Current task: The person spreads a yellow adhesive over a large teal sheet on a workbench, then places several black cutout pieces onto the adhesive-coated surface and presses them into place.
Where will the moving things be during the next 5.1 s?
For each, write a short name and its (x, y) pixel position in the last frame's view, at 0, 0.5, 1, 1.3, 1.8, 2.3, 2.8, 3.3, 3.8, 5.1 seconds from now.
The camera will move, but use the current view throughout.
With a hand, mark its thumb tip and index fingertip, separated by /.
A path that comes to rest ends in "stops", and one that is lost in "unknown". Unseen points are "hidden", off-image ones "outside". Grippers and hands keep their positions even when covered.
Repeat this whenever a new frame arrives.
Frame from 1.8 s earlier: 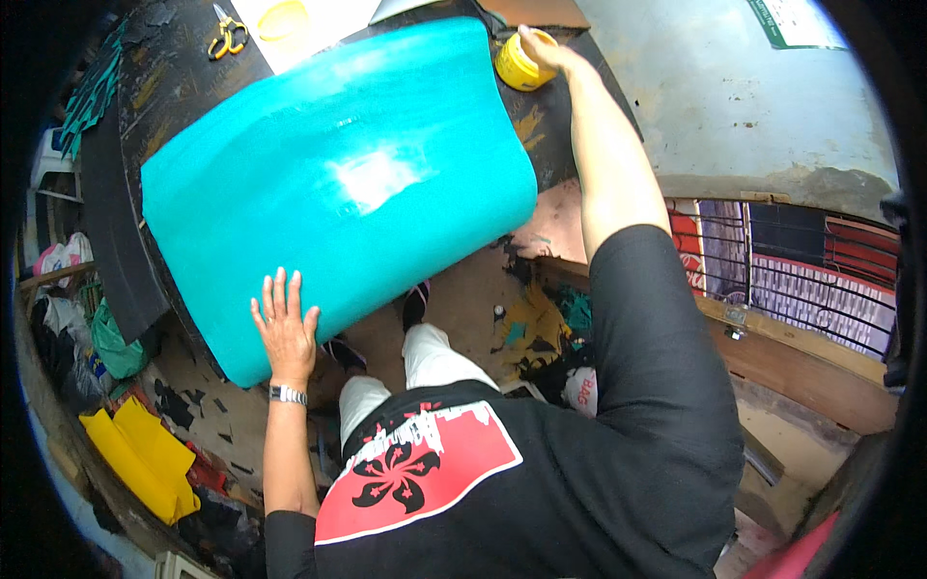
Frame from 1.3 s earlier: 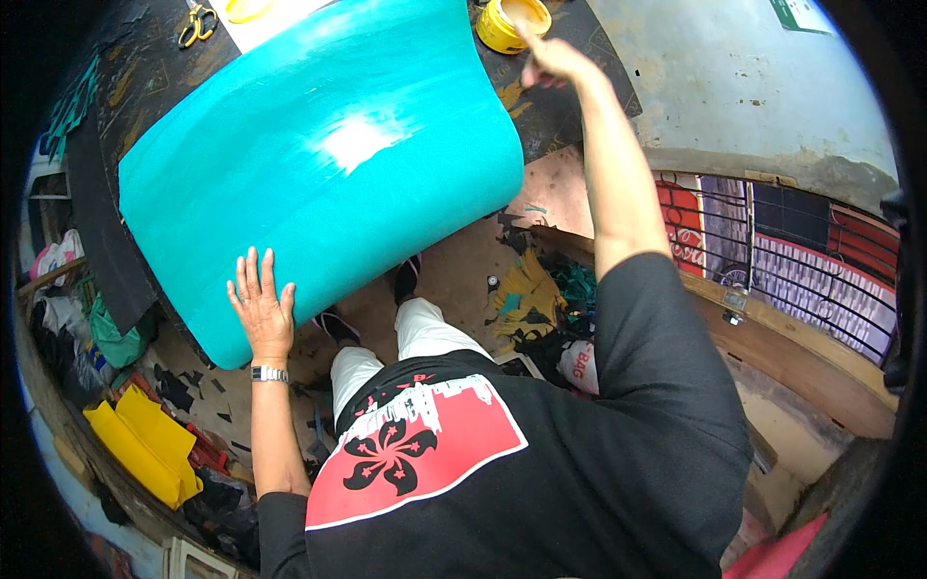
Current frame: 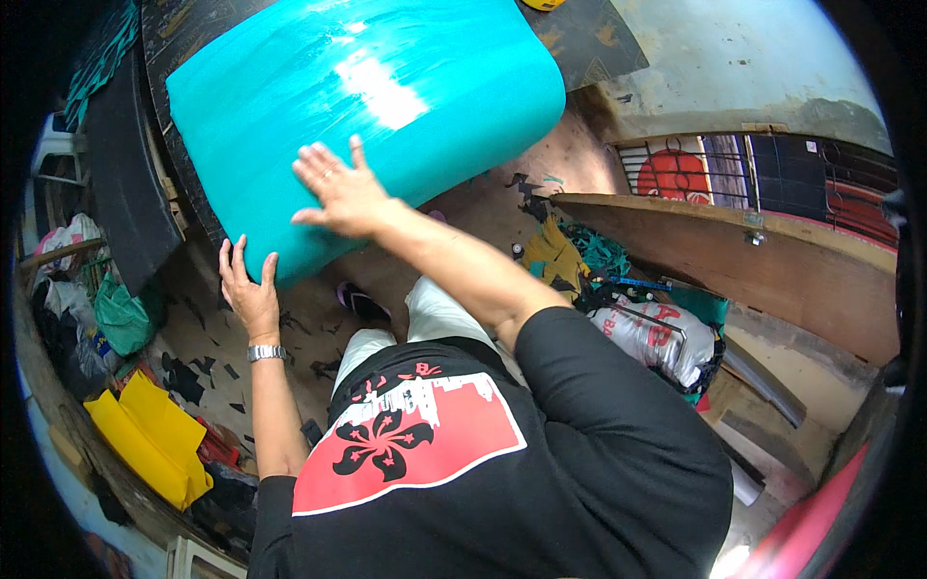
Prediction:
large teal sheet: (355, 116) (355, 116) (355, 116) (355, 116) (355, 116) (355, 116) (355, 116) (355, 116) (355, 116) (368, 95)
left hand: (270, 256)/(242, 238) (275, 252)/(243, 236) (282, 248)/(246, 231) (287, 245)/(250, 228) (286, 250)/(240, 230) (285, 256)/(244, 238) (287, 256)/(247, 244) (286, 259)/(247, 252) (285, 258)/(252, 256) (208, 158)/(181, 157)
right hand: (301, 219)/(310, 152) (385, 137)/(409, 77) (322, 190)/(341, 126) (287, 235)/(303, 160) (303, 193)/(307, 125) (286, 224)/(296, 157) (275, 264)/(273, 195) (255, 277)/(237, 216) (324, 263)/(324, 183) (532, 89)/(558, 55)

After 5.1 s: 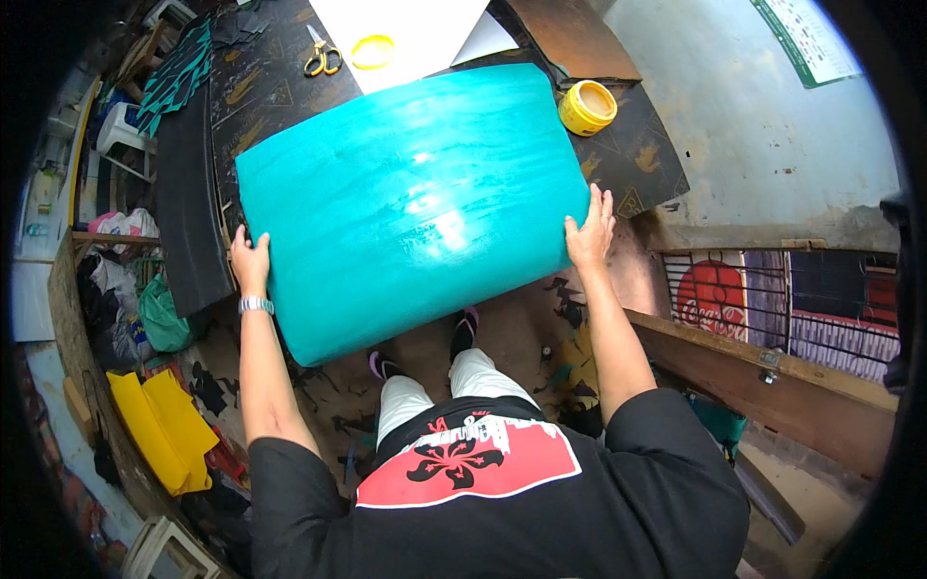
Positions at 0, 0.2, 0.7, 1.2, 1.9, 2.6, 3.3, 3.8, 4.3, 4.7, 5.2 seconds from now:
large teal sheet: (413, 207) (416, 210) (367, 193) (389, 200) (399, 203) stops
left hand: (264, 235)/(240, 224) (259, 213)/(240, 201) (181, 201)/(167, 191) (247, 140)/(200, 134) (423, 293)/(422, 250) (402, 295)/(402, 253) (406, 292)/(405, 251) (406, 291)/(404, 249) (406, 289)/(402, 248) (409, 291)/(404, 248) (361, 329)/(351, 285)
right hand: (565, 220)/(595, 184) (575, 216)/(601, 177) (573, 200)/(581, 171) (565, 114)/(592, 83) (596, 98)/(611, 99) (597, 77)/(621, 111) (508, 160)/(554, 141) (502, 149)/(535, 114) (429, 192)/(452, 140) (468, 173)/(487, 123) (364, 238)/(380, 177)

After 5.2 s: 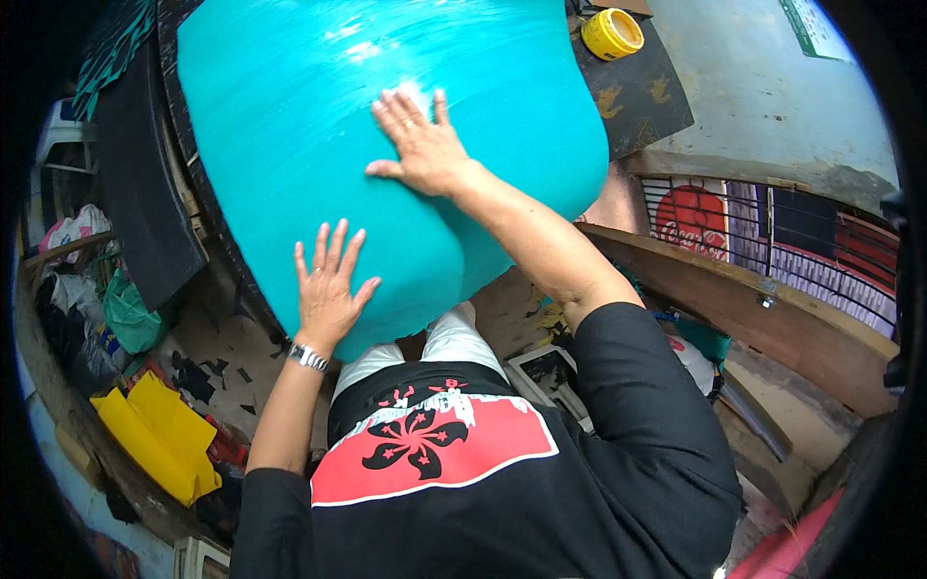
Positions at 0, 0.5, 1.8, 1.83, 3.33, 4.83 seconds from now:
left hand: (380, 277)/(364, 228) (359, 318)/(351, 266) (368, 327)/(355, 277) (368, 327)/(354, 278) (370, 322)/(353, 267) (376, 317)/(347, 256)
right hand: (373, 170)/(385, 99) (353, 181)/(365, 108) (265, 258)/(287, 179) (255, 265)/(272, 186) (259, 245)/(269, 166) (336, 162)/(362, 100)

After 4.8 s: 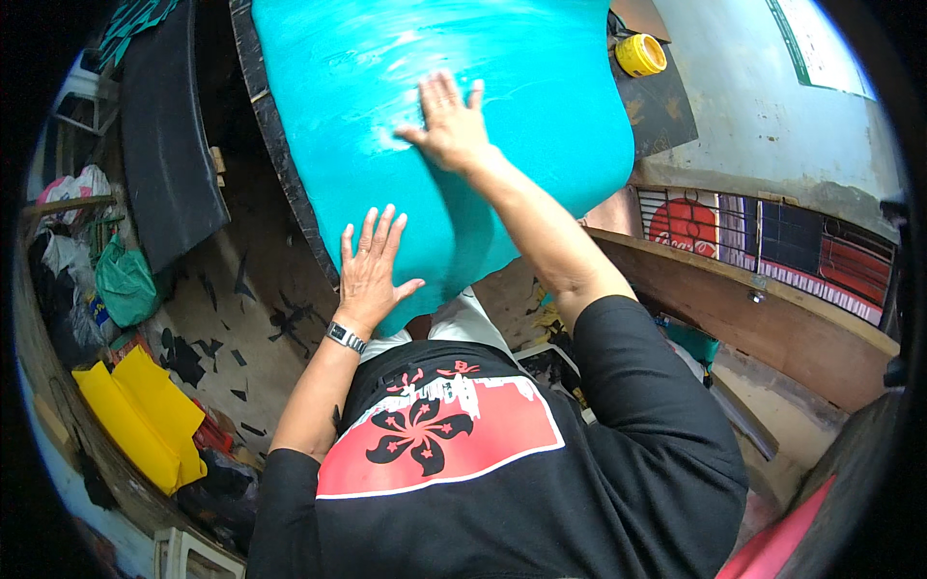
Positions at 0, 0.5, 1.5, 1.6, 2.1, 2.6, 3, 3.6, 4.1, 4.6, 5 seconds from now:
left hand: (420, 281)/(403, 215) (426, 222)/(411, 174) (406, 232)/(391, 182) (406, 232)/(391, 182) (407, 232)/(392, 182) (415, 226)/(399, 178) (390, 227)/(379, 199) (395, 286)/(402, 275) (401, 303)/(401, 258) (438, 259)/(439, 209) (449, 226)/(451, 186)
right hand: (399, 128)/(429, 77) (634, 55)/(631, 54) (641, 48)/(620, 82) (623, 73)/(598, 87) (532, 112)/(556, 72) unknown

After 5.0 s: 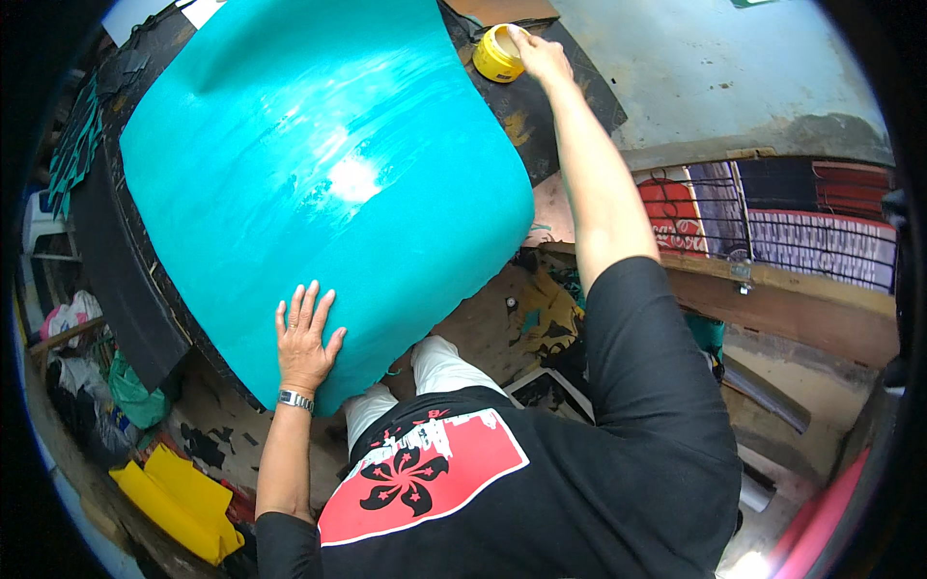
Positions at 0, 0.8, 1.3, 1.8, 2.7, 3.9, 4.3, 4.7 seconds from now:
left hand: (342, 329)/(330, 292) (336, 334)/(321, 296) (336, 333)/(319, 296) (335, 328)/(319, 292) (325, 329)/(321, 312) (316, 400)/(307, 369) (314, 399)/(307, 373) (310, 412)/(295, 384)
right hand: (509, 31)/(529, 39) (489, 98)/(481, 127) unknown

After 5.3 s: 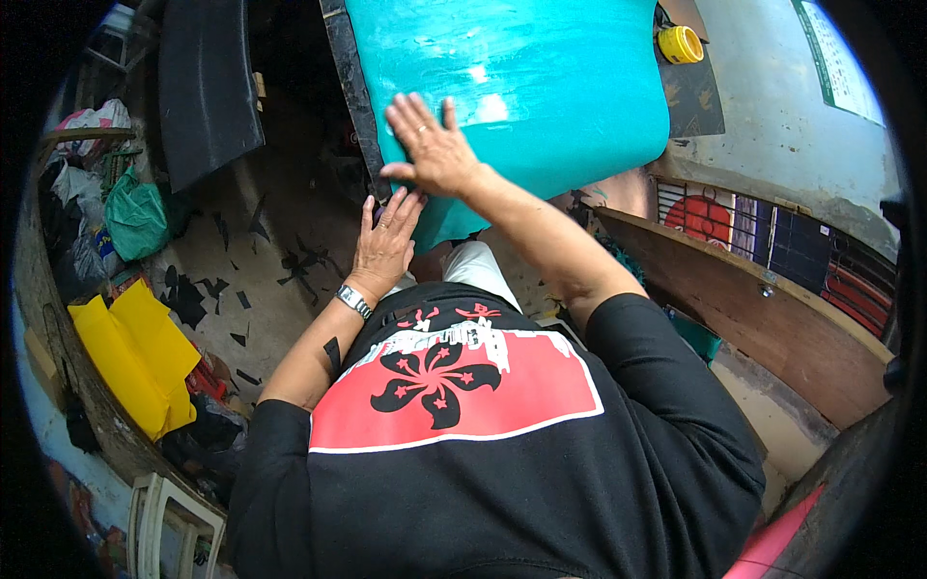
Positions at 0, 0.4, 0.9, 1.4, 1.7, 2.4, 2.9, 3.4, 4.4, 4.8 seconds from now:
left hand: (410, 244)/(420, 201) (409, 244)/(420, 199) (478, 203)/(495, 163) (495, 195)/(507, 154) (488, 187)/(493, 150) (480, 181)/(492, 151) (476, 180)/(488, 151) unknown
right hand: (383, 176)/(389, 111) (415, 173)/(416, 119) (419, 116)/(444, 69) (409, 114)/(421, 70) (427, 100)/(432, 65) (668, 22)/(672, 41) (672, 23)/(682, 51) (632, 120)/(648, 104) (544, 133)/(558, 90) (441, 166)/(479, 111)

